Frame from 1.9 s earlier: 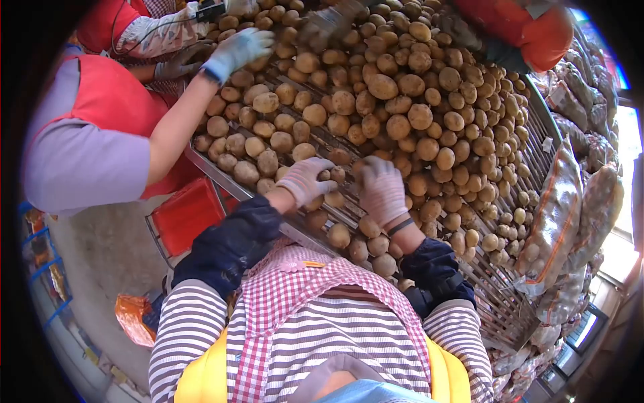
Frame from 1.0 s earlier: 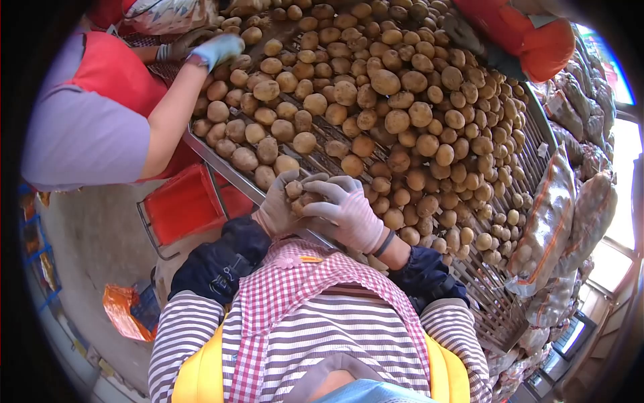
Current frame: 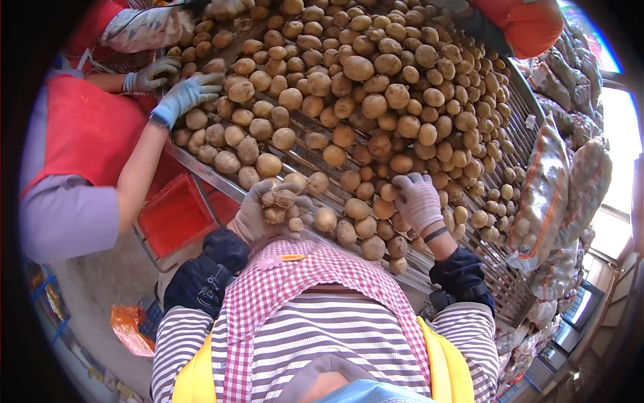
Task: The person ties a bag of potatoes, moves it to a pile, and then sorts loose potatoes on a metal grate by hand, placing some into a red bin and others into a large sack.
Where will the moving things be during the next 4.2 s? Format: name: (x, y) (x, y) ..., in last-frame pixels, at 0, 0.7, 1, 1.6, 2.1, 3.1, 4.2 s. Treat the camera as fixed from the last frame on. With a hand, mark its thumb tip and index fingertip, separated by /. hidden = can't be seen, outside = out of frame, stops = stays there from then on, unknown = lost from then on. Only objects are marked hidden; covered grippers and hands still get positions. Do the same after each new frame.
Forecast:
handful of small potatoes: (281, 205) (279, 206) (281, 206) (281, 205) (282, 204) (283, 203) (225, 260)
left hand: (268, 178)/(300, 186) (267, 179)/(298, 186) (269, 179)/(299, 184) (268, 176)/(299, 184) (270, 178)/(299, 182) (271, 178)/(301, 183) (206, 247)/(219, 250)
right hand: (401, 198)/(395, 180) (388, 197)/(386, 172) (383, 192)/(374, 170) (382, 196)/(377, 179) (360, 192)/(352, 164) (393, 164)/(388, 160) (239, 186)/(227, 158)

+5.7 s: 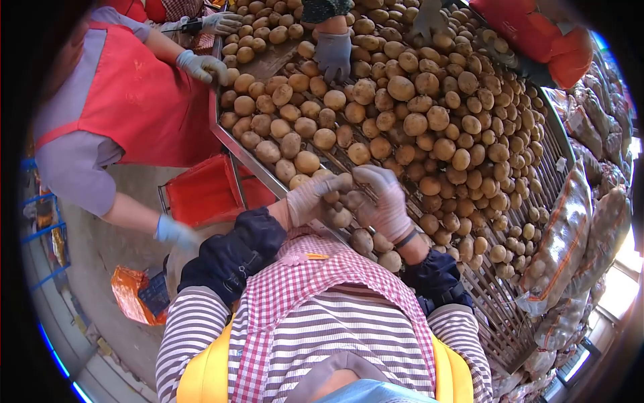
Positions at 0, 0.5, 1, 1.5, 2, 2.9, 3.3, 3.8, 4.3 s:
handful of small potatoes: (338, 189) (332, 178) (327, 168) (262, 185) hidden hidden hidden hidden hidden
large rough-skinned potato: hidden hidden hidden hidden hidden (441, 239) (390, 192) (344, 168) (344, 168)
left hand: (342, 175)/(350, 184) (332, 128)/(332, 107) (334, 150)/(340, 142) (260, 171)/(271, 170) (223, 280)/(217, 280) (314, 185)/(315, 177) (315, 183)/(313, 175) (307, 173)/(305, 167) (308, 173)/(305, 167)
right hand: (352, 196)/(357, 171) (348, 152)/(346, 131) (338, 166)/(334, 141) (298, 101)/(296, 86) (398, 176)/(396, 162) (463, 242)/(469, 236) (418, 181)/(424, 168) (431, 145)/(443, 127) (428, 130)/(439, 115)

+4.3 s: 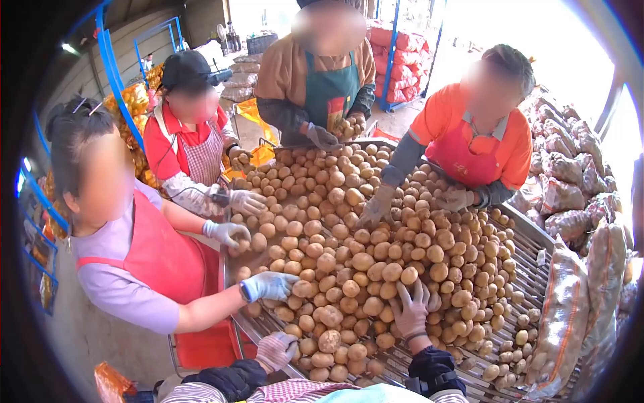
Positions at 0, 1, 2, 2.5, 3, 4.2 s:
left hand: (296, 345)/(295, 340) (293, 341)/(292, 337) (294, 342)/(294, 337) (299, 339)/(298, 330) (298, 273)/(309, 265) (314, 272)/(322, 257)
right hand: (393, 301)/(401, 287) (378, 347)/(383, 327) (360, 303)/(361, 302) (374, 337)/(379, 331) (338, 262)/(334, 250) (356, 281)/(356, 278)

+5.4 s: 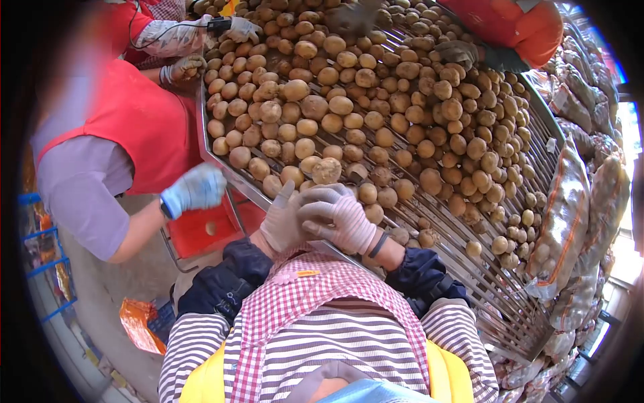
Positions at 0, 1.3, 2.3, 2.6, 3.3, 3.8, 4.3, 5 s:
handful of small pale potatoes: hidden (272, 185) (273, 181) (278, 180) (286, 178) (283, 177) (275, 175) hidden
left hand: (291, 180)/(328, 191) (261, 162)/(282, 166) (260, 158)/(284, 161) (260, 156)/(291, 149) (263, 152)/(293, 152) (264, 150)/(295, 151) (250, 166)/(272, 159) (253, 209)/(233, 191)
right hand: (311, 224)/(306, 210) (368, 132)/(376, 114) (356, 121)/(365, 109) (322, 141)/(330, 127) (381, 134)/(380, 126) (377, 89)/(382, 89) (282, 164)/(283, 143) (319, 206)/(305, 183)

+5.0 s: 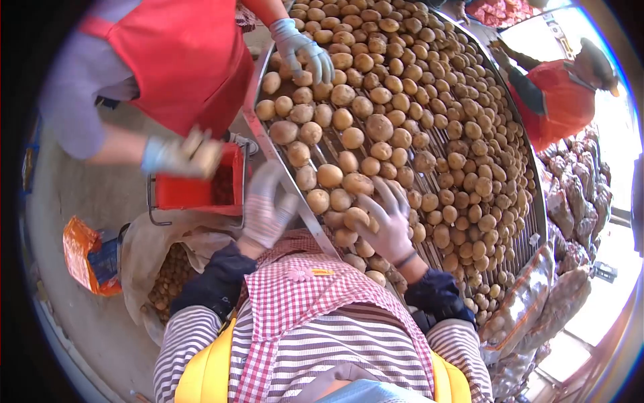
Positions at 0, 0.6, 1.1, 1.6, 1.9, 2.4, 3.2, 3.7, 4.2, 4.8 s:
left hand: (291, 198)/(279, 170) (376, 193)/(398, 169) (370, 110)/(383, 84) (382, 183)/(398, 167) (366, 168)/(377, 158) (351, 171)/(369, 158) (387, 217)/(387, 237) (383, 217)/(379, 237) (384, 213)/(390, 235) (367, 205)/(380, 223)
right hand: (358, 224)/(360, 199) (370, 208)/(385, 182) (442, 173)/(456, 161) (424, 219)/(434, 205) (429, 211)/(436, 193) (425, 231)/(434, 214) (442, 221)/(451, 214) (450, 219)/(457, 208) (416, 223)/(419, 215) (438, 205)/(438, 192)

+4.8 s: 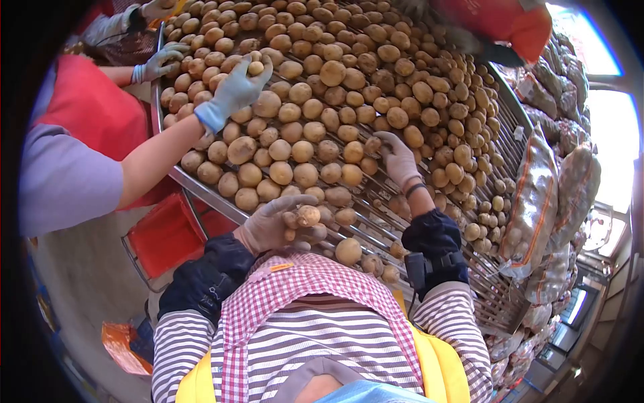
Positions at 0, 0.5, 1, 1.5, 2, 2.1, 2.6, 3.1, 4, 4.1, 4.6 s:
handful of small brown potatoes: (301, 221) (239, 258) (232, 303) (210, 304) hidden hidden hidden hidden hidden hidden hidden
round yellow potato: (348, 252) (348, 252) (348, 252) (348, 252) (348, 252) (348, 252) (356, 259) (377, 280) (377, 280) (377, 280) hidden
left hand: (287, 194)/(316, 202) (220, 241)/(245, 236) (215, 292)/(230, 285) (188, 300)/(198, 289) (196, 230)/(178, 216) (238, 225)/(218, 202) (278, 192)/(273, 164) (277, 191)/(270, 164) (273, 190)/(267, 166) (273, 190)/(266, 166) (313, 212)/(324, 219)
right hand: (381, 148)/(375, 135) (338, 179)/(341, 160) (203, 282)/(185, 274) (236, 280)/(227, 275) (393, 219)/(403, 205) (428, 223)/(440, 213) (399, 237)/(409, 226) (430, 214)/(443, 208) (370, 193)/(365, 184) (372, 193)/(368, 184) (344, 230)/(349, 210)

